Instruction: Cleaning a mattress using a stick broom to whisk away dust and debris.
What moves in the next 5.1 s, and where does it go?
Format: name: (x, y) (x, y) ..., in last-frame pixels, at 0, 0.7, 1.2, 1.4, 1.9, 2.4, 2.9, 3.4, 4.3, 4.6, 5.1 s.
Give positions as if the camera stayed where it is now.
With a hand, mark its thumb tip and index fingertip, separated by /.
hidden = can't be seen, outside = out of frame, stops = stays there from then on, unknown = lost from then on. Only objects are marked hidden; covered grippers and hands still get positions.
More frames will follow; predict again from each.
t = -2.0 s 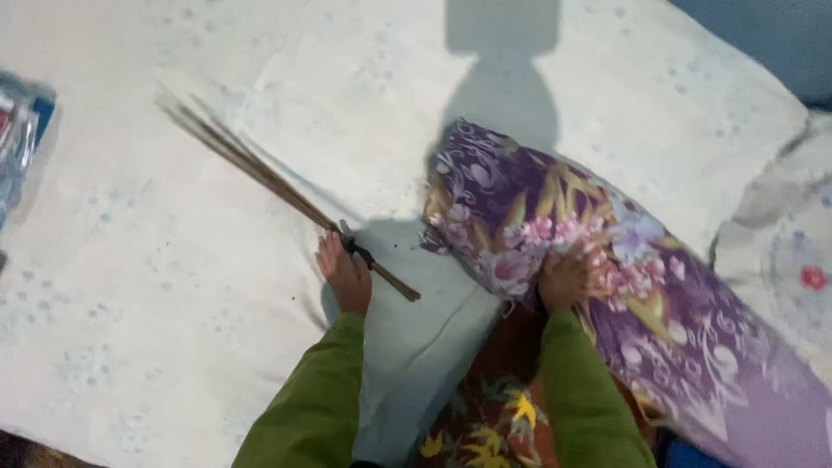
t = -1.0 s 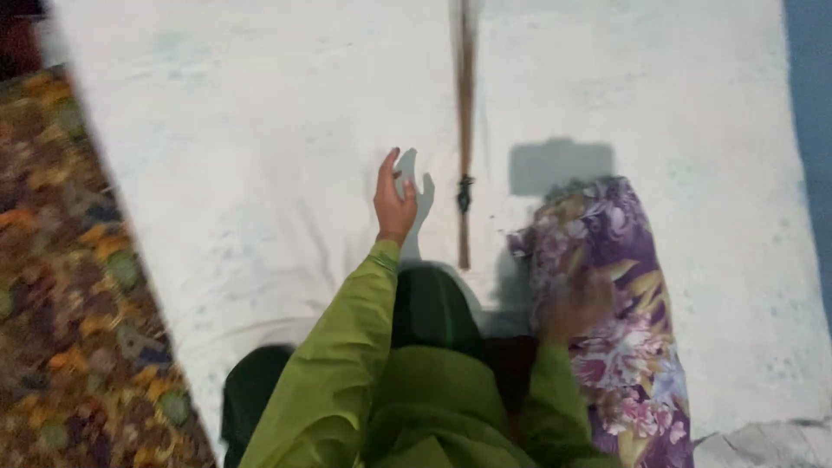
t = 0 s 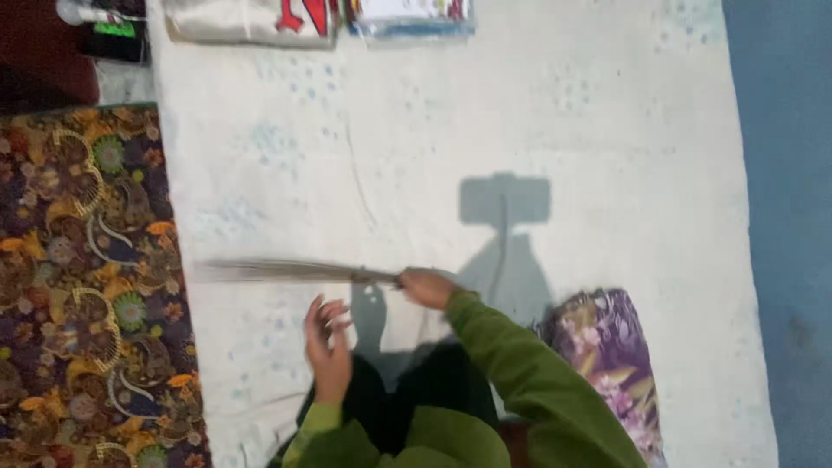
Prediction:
stick broom with black binding: (338, 273) (593, 221) (339, 262) (438, 173) (638, 200) (572, 240) (532, 272) (438, 297) (424, 298) (410, 288) (602, 310)
left hand: (337, 320)/(319, 297) (302, 383)/(288, 369) (302, 277)/(292, 270) (297, 281)/(304, 278) (274, 345)/(284, 315) (312, 356)/(320, 335) (315, 358)/(322, 339) (333, 366)/(340, 336) (371, 345)/(385, 340) (388, 348)/(386, 337) (385, 360)/(393, 341)
right hand: (407, 292)/(404, 283) (468, 220)/(472, 216) (395, 270)/(383, 259) (445, 226)/(439, 216) (595, 227)/(568, 220) (530, 247)/(528, 251) (475, 268)/(473, 274) (403, 314)/(399, 324) (390, 328)/(378, 332) (385, 320)/(376, 318) (495, 321)/(485, 325)

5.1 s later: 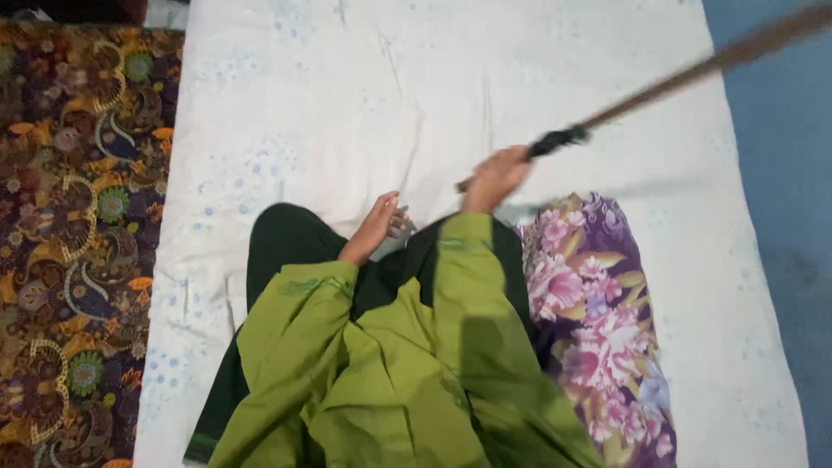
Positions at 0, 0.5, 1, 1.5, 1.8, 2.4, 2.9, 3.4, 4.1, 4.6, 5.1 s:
stick broom with black binding: (637, 100) (320, 164) (460, 123) (513, 128) (394, 129) (404, 126) (365, 138) (447, 119) (432, 117) (533, 133) (368, 133)
left hand: (393, 200)/(403, 194) (304, 173)/(305, 160) (352, 203)/(349, 201) (359, 216)/(367, 204) (369, 213)/(372, 211) (379, 223)/(378, 223) (399, 237)/(392, 224) (395, 241)/(393, 238) (391, 242)/(390, 242) (393, 240)/(391, 240) (391, 238)/(386, 236)
right hand: (518, 148)/(507, 155) (429, 184)/(427, 183) (441, 185)/(441, 189) (481, 171)/(473, 175) (423, 191)/(414, 188) (439, 202)/(431, 189) (416, 207)/(413, 202) (450, 190)/(444, 181) (438, 194)/(433, 188) (484, 182)/(476, 182) (420, 199)/(409, 184)

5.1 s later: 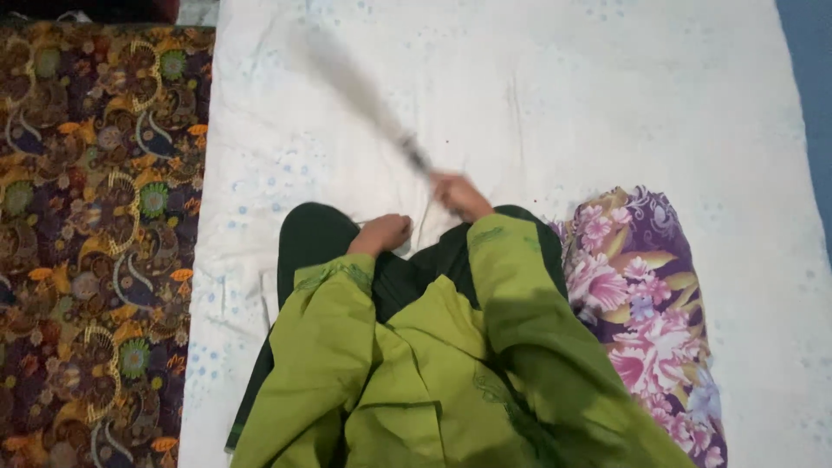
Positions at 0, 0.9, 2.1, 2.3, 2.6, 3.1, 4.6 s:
stick broom with black binding: (383, 122) (419, 126) (357, 159) (434, 99) (418, 127) (507, 106) (443, 69)
left hand: (409, 229)/(403, 227) (410, 240)/(407, 236) (381, 223)/(384, 218) (383, 229)/(389, 204) (380, 212)/(383, 206) (385, 237)/(388, 235) (405, 220)/(382, 189)
right hand: (438, 190)/(426, 174) (463, 192)/(453, 181) (431, 206)/(423, 195) (470, 170)/(459, 163) (464, 192)/(454, 179) (490, 169)/(487, 166) (469, 150)/(457, 134)

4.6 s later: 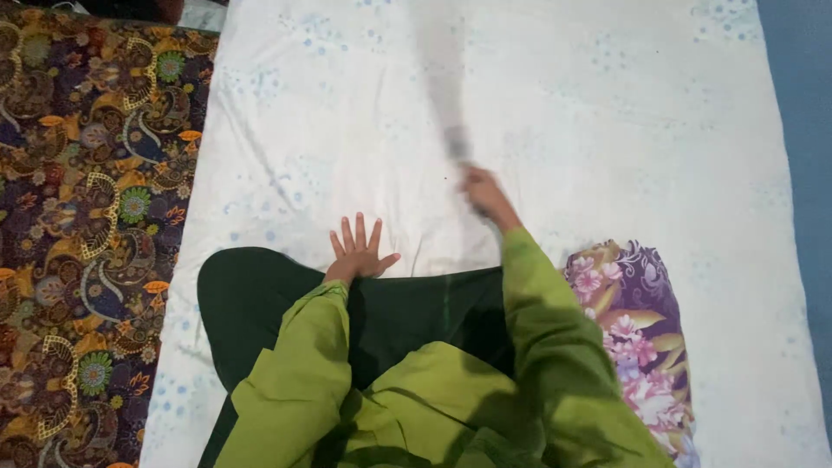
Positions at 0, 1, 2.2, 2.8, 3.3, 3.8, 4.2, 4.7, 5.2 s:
stick broom with black binding: (449, 107) (590, 168) (653, 224) (606, 177) (449, 135) (471, 174) (471, 178) (470, 174) (529, 168)
left hand: (398, 255)/(377, 220) (399, 262)/(376, 216) (400, 265)/(375, 221) (398, 265)/(373, 221) (399, 266)/(377, 222) (433, 289)/(438, 257) (433, 289)/(439, 263) (438, 300)/(445, 267) (449, 288)/(453, 266)
right hand: (468, 189)/(457, 172) (532, 215)/(527, 210) (580, 236)/(574, 233) (551, 225)/(547, 224) (462, 216)/(454, 207) (449, 225)/(439, 223) (447, 232)/(437, 231) (444, 234)/(436, 236) (482, 229)/(475, 235)

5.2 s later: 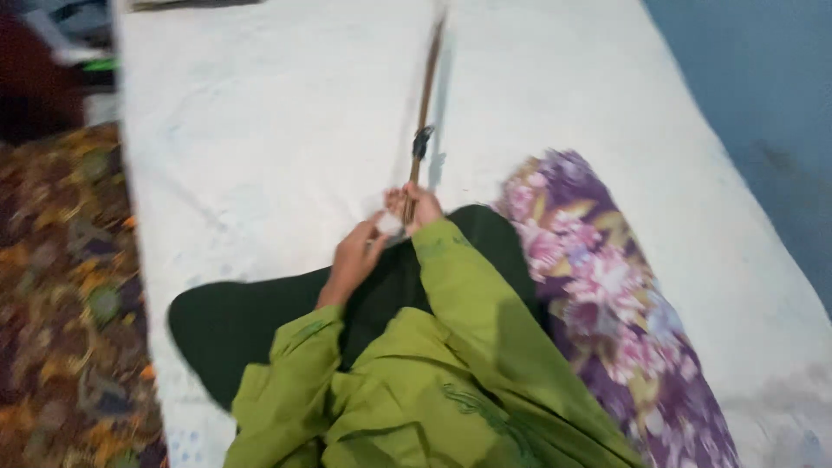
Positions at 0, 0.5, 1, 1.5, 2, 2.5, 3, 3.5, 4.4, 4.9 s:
stick broom with black binding: (425, 110) (740, 250) (715, 256) (673, 262) (683, 262) (685, 250) (700, 248) (726, 300) (740, 307) (600, 226)
purple floral bolster pillow: (630, 338) (630, 338) (630, 338) (630, 338) (628, 411) (640, 416) (690, 441) (627, 429) (623, 393) (623, 393)
left hand: (389, 237)/(386, 216) (388, 231)/(392, 216) (376, 236)/(383, 223) (402, 233)/(407, 223) (597, 420)/(635, 417) (612, 434)/(637, 435) (673, 445)/(712, 466) (589, 447)/(597, 442) (364, 212)/(368, 210) (382, 225)/(383, 219)
right hand: (410, 182)/(405, 189) (659, 305)/(653, 309) (692, 321)/(688, 321) (695, 346)/(700, 333) (665, 343)/(690, 335) (714, 338)/(717, 329) (755, 339)/(760, 330) (689, 366)/(697, 359) (702, 361)/(695, 363) (654, 305)/(654, 302)

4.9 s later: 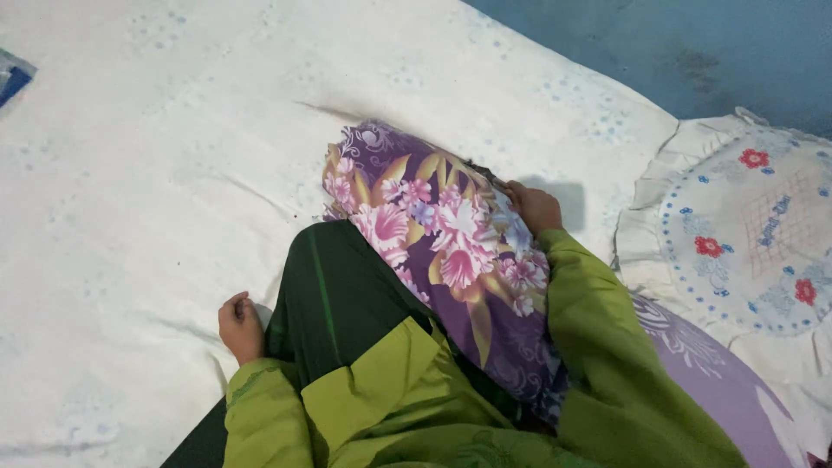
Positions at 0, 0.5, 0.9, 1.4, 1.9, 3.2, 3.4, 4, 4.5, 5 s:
stick broom with black binding: (435, 149) (475, 87) (371, 120) (429, 68) (241, 151) (118, 264) (189, 187) (182, 192) (228, 154) (230, 135)
left hand: (247, 299)/(244, 292) (263, 296)/(263, 291) (271, 297)/(269, 293) (267, 296)/(265, 291) (272, 298)/(268, 290) (212, 361)/(208, 355) (221, 365)/(214, 357) (214, 368)/(212, 363) (219, 378)/(216, 373) (221, 376)/(219, 369)
right hand: (518, 185)/(519, 181) (506, 152)/(507, 151) (460, 144)/(459, 138) (451, 133)/(456, 135) (333, 157)/(321, 151) (238, 258)/(226, 254) (251, 232)/(255, 234) (277, 244)/(273, 240) (259, 220)/(256, 223) (255, 223)/(249, 216)

